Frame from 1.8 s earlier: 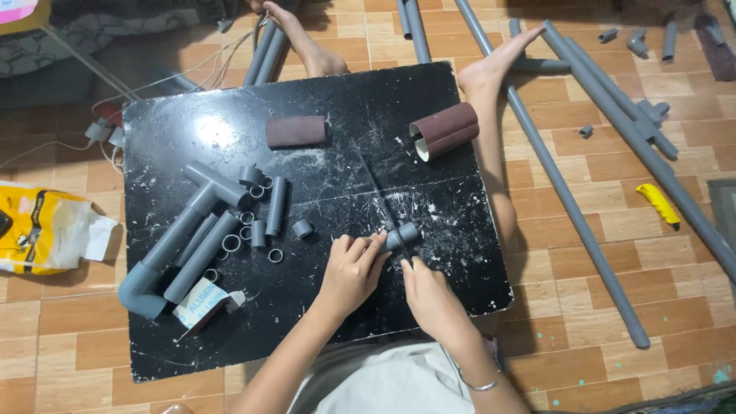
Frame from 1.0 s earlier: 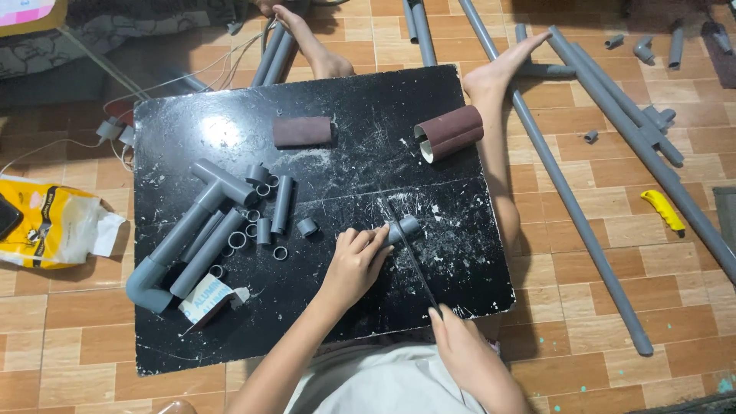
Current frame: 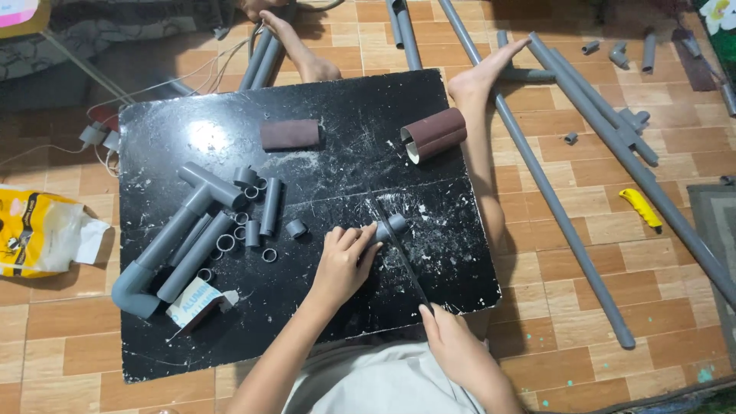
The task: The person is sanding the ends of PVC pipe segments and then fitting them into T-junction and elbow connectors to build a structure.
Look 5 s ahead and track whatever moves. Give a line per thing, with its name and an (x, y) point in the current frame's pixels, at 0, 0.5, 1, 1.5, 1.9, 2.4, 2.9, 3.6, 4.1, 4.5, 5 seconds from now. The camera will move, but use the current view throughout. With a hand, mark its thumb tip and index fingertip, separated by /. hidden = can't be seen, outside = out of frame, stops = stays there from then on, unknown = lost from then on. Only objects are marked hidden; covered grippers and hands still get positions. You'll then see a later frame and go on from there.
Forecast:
hacksaw blade: (401, 252) (376, 223) (400, 246) (403, 255) (407, 257) (410, 257) (389, 243) (408, 265) (385, 235) (401, 251) (376, 218)
short gray PVC pipe with end fitting: (386, 229) (385, 231) (394, 244) (397, 249) (400, 251) (404, 251) (388, 243) stops
left hand: (378, 242)/(376, 223) (380, 248)/(374, 229) (392, 267)/(373, 255) (400, 269)/(376, 267) (398, 265)/(377, 263) (400, 264)/(379, 264) (382, 261)/(376, 242) (384, 259)/(378, 241) stops
right hand: (426, 306)/(417, 320) (404, 255)/(407, 268) (416, 267)/(418, 266) (420, 272)/(427, 271) (422, 277)/(431, 279) (426, 277)/(434, 281) (405, 268)/(414, 272) (431, 307)/(441, 311) (410, 275)/(417, 274) (426, 293)/(433, 288) (408, 269)/(418, 268)

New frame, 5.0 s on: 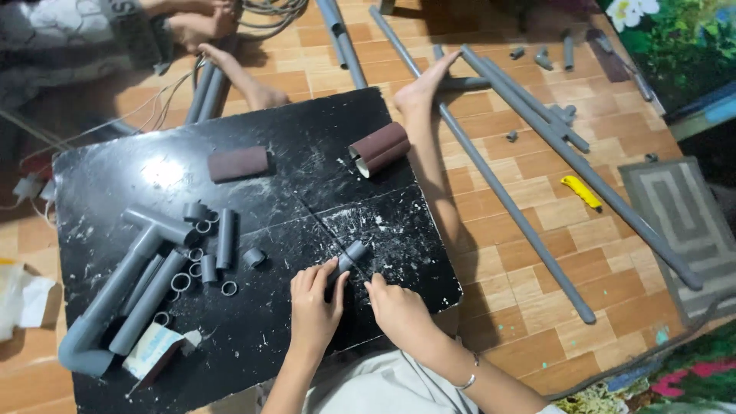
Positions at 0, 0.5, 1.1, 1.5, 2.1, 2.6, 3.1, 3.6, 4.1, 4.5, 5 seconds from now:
hacksaw blade: (335, 239) (366, 274) (342, 255) (341, 250) (353, 264) (327, 233) (354, 263) (342, 251) (328, 224) (348, 264) (349, 259)
right hand: (371, 287)/(381, 284) (402, 321)/(412, 325) (378, 300)/(388, 309) (378, 297)/(388, 306) (386, 314)/(397, 322) (360, 277)/(370, 285) (388, 307)/(400, 316) (378, 298)/(388, 307) (364, 279)/(373, 284) (382, 311)/(394, 317) (378, 305)/(389, 312)

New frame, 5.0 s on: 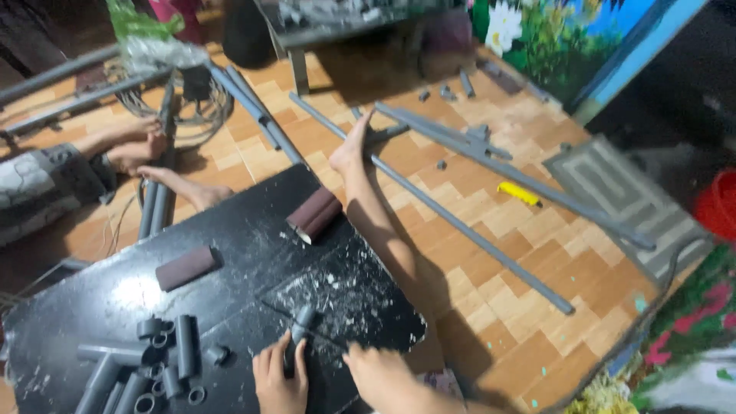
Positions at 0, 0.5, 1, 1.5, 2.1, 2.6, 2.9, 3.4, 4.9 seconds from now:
hacksaw blade: (305, 325) (286, 318) (264, 308) (285, 302) (335, 350) (305, 326) (322, 333) (289, 307) (282, 317)
right hand: (345, 360)/(359, 363) (333, 353)/(346, 358) (312, 338)/(324, 342) (325, 344)/(336, 338) (388, 392)/(396, 386) (352, 363)/(363, 363) (363, 362)/(375, 362) (336, 353)/(347, 353) (331, 355)/(344, 357)

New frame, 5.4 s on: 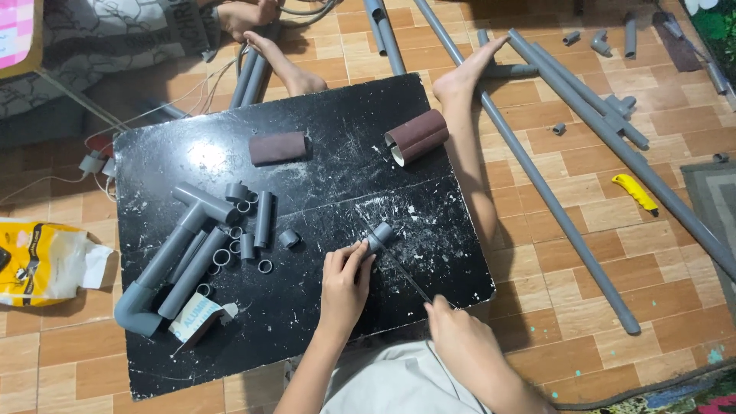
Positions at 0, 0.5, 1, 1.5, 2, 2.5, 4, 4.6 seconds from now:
hacksaw blade: (398, 267) (377, 242) (398, 273) (367, 231) (366, 224) (369, 223) (371, 250) (369, 248)
short gray PVC pipe with end fitting: (375, 240) (374, 241) (374, 239) (373, 242) (375, 240) (378, 243) (358, 235) (358, 235)
left hand: (370, 260)/(366, 242) (370, 263)/(366, 242) (368, 258)/(364, 238) (366, 262)/(363, 242) (365, 261)/(366, 242) (368, 265)/(368, 244) (353, 255)/(347, 239) (355, 250)/(348, 237)
right hand: (431, 311)/(439, 317) (410, 290)/(420, 299) (429, 321)/(439, 325) (399, 281)/(409, 284) (396, 274)/(405, 279) (395, 282)/(405, 290) (409, 304)/(419, 307) (400, 286)/(409, 280)

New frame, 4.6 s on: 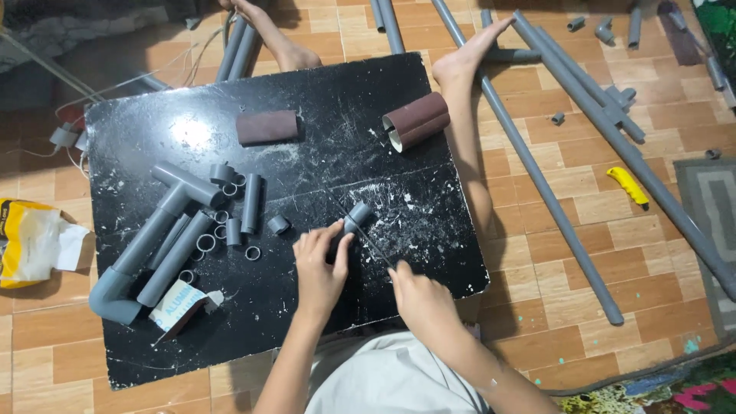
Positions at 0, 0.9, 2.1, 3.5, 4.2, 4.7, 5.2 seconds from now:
hacksaw blade: (362, 235) (367, 235) (342, 203) (352, 209) stops
short gray PVC pipe with end fitting: (352, 221) (350, 219) (349, 217) (338, 194) (339, 195) (343, 190) (353, 205)
left hand: (348, 237)/(341, 223) (347, 237)/(340, 221) (346, 234)/(337, 214) (318, 191)/(314, 198) (317, 184)/(315, 196) (325, 188)/(322, 195) (330, 189)/(327, 201)
right hand: (394, 274)/(403, 268) (398, 271)/(408, 278) (377, 247)/(386, 255) (376, 268)/(381, 271) (373, 265)/(377, 267) (378, 256)/(385, 262) (370, 253)/(377, 256)

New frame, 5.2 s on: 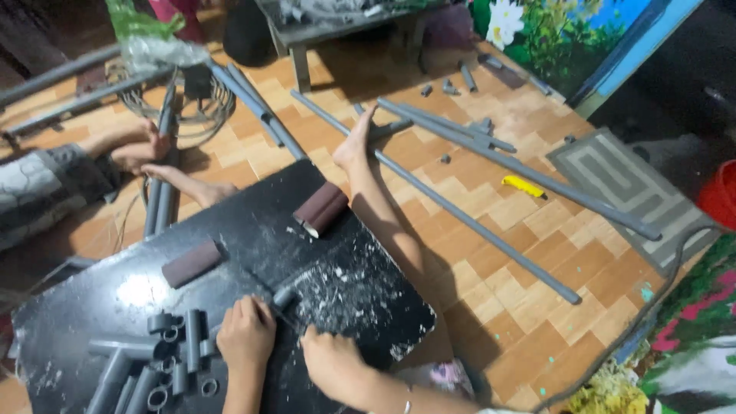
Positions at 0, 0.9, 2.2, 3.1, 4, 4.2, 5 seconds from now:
hacksaw blade: (274, 304) (255, 293) (287, 314) (297, 323) (260, 298) (244, 290) (287, 318)
short gray PVC pipe with end fitting: (279, 301) (270, 305) (254, 301) (256, 305) stops
left hand: (252, 296)/(253, 309) (252, 301)/(253, 316) (256, 321)/(242, 307) stops
right hand: (309, 340)/(317, 340) (299, 337)/(312, 334) (330, 356)/(342, 359) (337, 358)/(349, 352) (306, 336)/(318, 342) (291, 327)/(305, 330) (321, 357)/(334, 353)

